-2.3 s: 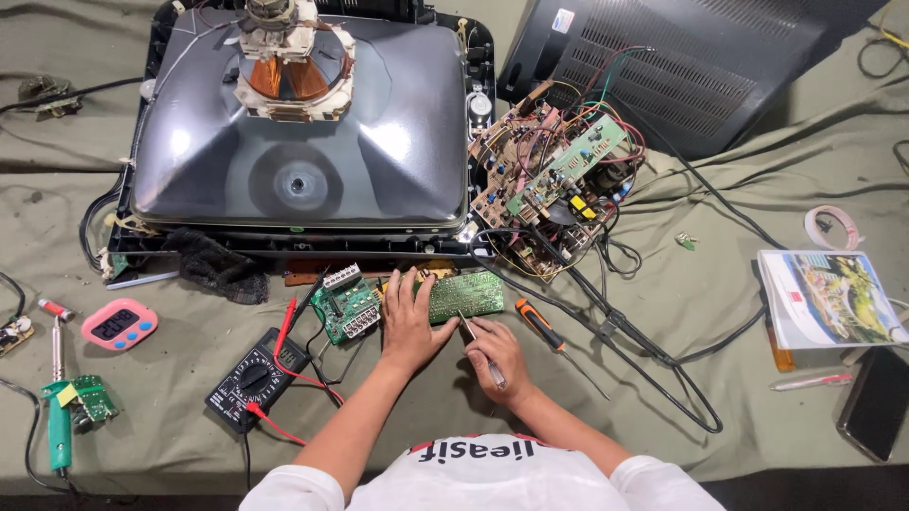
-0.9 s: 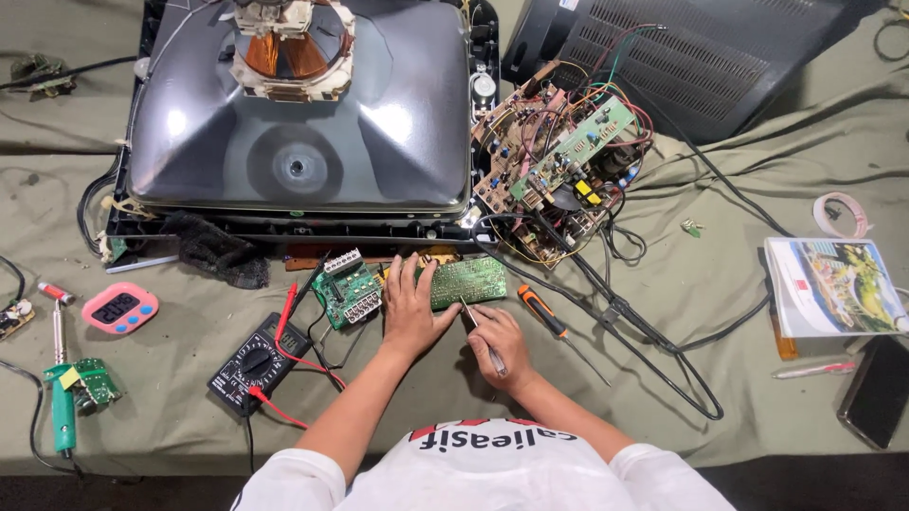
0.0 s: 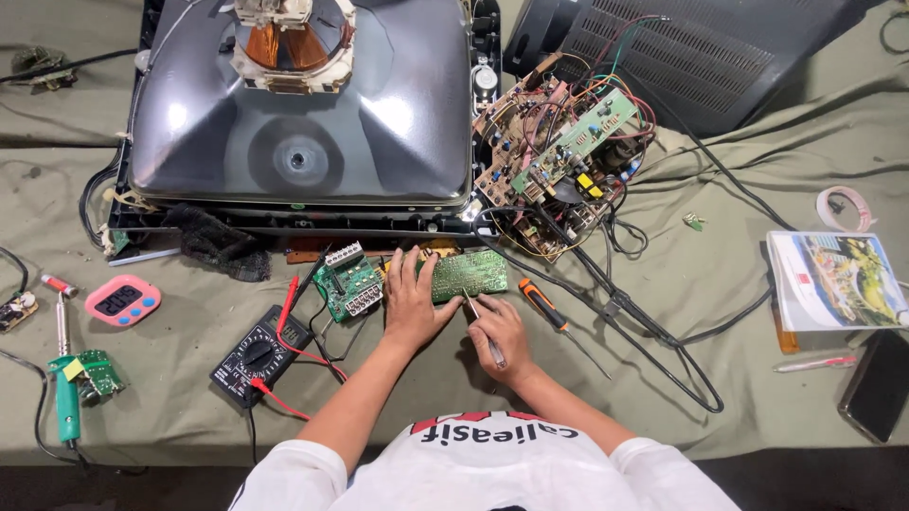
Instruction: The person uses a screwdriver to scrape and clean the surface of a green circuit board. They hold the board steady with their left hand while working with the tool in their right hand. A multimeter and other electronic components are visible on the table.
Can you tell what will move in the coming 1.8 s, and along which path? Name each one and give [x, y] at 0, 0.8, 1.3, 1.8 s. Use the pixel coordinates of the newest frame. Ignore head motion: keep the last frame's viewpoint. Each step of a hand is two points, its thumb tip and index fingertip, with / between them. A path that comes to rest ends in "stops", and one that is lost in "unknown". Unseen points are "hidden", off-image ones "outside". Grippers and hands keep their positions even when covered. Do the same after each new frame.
left hand: [459, 298]/[435, 256] [459, 301]/[434, 257] [459, 301]/[442, 263] [370, 370]/[356, 353]

